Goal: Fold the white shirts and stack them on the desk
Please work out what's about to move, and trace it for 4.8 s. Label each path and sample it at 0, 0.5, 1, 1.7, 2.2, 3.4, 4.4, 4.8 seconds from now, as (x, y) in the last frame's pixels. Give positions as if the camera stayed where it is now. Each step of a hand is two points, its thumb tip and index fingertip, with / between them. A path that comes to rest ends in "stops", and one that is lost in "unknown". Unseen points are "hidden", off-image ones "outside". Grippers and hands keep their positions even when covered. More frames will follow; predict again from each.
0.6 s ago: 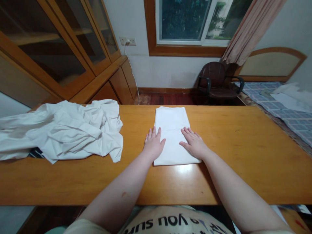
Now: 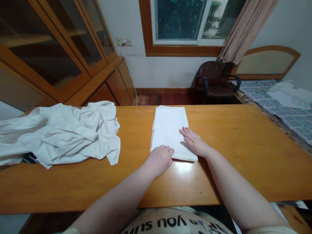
folded white shirt: (172, 134) (169, 131) (175, 129) (176, 127) (172, 128) (171, 139) (173, 149) (173, 148)
left hand: (169, 158)/(171, 156) (161, 145)/(166, 141) (160, 144)/(150, 125) (163, 138)/(161, 133) (159, 132)/(157, 131) (152, 130)/(150, 129) (156, 131)/(156, 131) (155, 131)/(155, 132)
right hand: (184, 139)/(180, 131) (182, 151)/(178, 133) (188, 134)/(184, 133) (189, 131)/(187, 132) (187, 129)/(187, 131) (190, 130)/(190, 133) (187, 131)/(189, 136) (188, 131)/(188, 136)

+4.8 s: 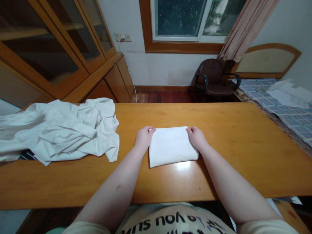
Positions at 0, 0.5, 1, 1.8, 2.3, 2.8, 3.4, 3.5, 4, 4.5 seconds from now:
left hand: (154, 129)/(155, 129) (165, 136)/(162, 126) (172, 144)/(165, 130) (160, 141)/(150, 130) (173, 155)/(169, 139) (168, 159)/(161, 142) (169, 145)/(161, 132) (170, 143)/(165, 129) (170, 140)/(164, 127) (165, 138)/(166, 129)
right hand: (187, 129)/(187, 133) (188, 129)/(188, 124) (173, 139)/(171, 130) (177, 136)/(184, 125) (175, 142)/(173, 132) (175, 142)/(184, 129) (179, 138)/(187, 126) (178, 139)/(182, 126) (176, 139)/(180, 127) (191, 128)/(192, 135)

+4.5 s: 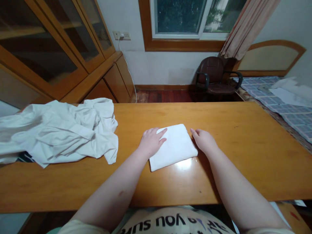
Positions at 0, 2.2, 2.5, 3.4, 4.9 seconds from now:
folded white shirt: (173, 146) (242, 122) (241, 122) (244, 121) (244, 121)
left hand: (165, 139)/(166, 129) (164, 137)/(162, 131) (164, 137)/(162, 131) (163, 138)/(162, 132) (85, 128)/(82, 125)
right hand: (191, 129)/(193, 136) (250, 123)/(257, 125) (250, 121)/(259, 122) (225, 118)/(231, 112) (183, 130)/(182, 133)

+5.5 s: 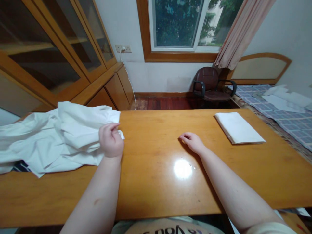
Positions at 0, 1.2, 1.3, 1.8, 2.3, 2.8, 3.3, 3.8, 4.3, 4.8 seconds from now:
crumpled white collared shirt: (89, 128) (133, 134) (134, 134) (139, 133) (142, 136) (151, 137) (156, 136) (160, 134) (163, 133) (155, 136)
left hand: (114, 129)/(118, 125) (168, 159)/(173, 154) (164, 152)/(168, 146) (150, 156)/(150, 134) (146, 147)/(150, 149) (155, 147)/(159, 148) (159, 148)/(158, 134) (154, 145)/(156, 136) (142, 133)/(143, 130) (137, 129)/(136, 125)
right hand: (180, 137)/(180, 140) (176, 146)/(170, 145) (177, 144)/(171, 145) (186, 137)/(185, 140) (187, 137)/(187, 139) (178, 143)/(177, 136) unknown

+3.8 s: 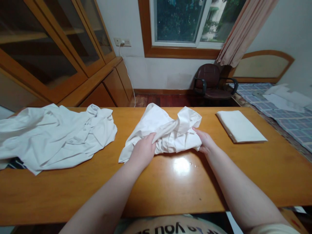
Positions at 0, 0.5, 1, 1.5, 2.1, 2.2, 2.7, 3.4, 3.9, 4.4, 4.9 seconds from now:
crumpled white collared shirt: (162, 132) (165, 131) (156, 133) (163, 132) (159, 130) (156, 130) (159, 133) (156, 134) (163, 134) (165, 143) (163, 148)
left hand: (155, 142)/(157, 134) (142, 130)/(144, 128) (138, 126)/(136, 122) (144, 132)/(140, 120) (119, 127)/(122, 119) (114, 128)/(118, 120) (147, 142)/(151, 129) (131, 133)/(136, 126) (133, 132)/(137, 124) (137, 130)/(144, 132) (133, 132)/(136, 129)
right hand: (190, 129)/(188, 130) (199, 124)/(195, 126) (184, 141)/(185, 125) (195, 126)/(193, 126) (197, 126)/(195, 124) (195, 127)/(194, 124) (189, 134)/(188, 135) (180, 147)/(174, 142) (190, 131)/(186, 129) (204, 123)/(192, 130) (194, 140)/(190, 137)

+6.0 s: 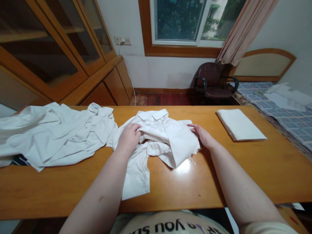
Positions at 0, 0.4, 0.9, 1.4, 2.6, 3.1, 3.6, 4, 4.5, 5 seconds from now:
crumpled white collared shirt: (157, 137) (156, 136) (157, 135) (156, 134) (163, 133) (162, 133) (163, 132) (164, 131) stops
left hand: (139, 131)/(142, 129) (144, 132)/(144, 136) (151, 138)/(151, 130) (151, 138)/(152, 130) (151, 139)/(151, 133) (151, 138)/(151, 134) (151, 139)/(151, 134) (149, 133)/(150, 131) (156, 151)/(165, 147) (139, 129)/(130, 131)
right hand: (196, 126)/(187, 126) (187, 139)/(185, 127) (196, 124)/(198, 121) (173, 154)/(168, 144) unknown

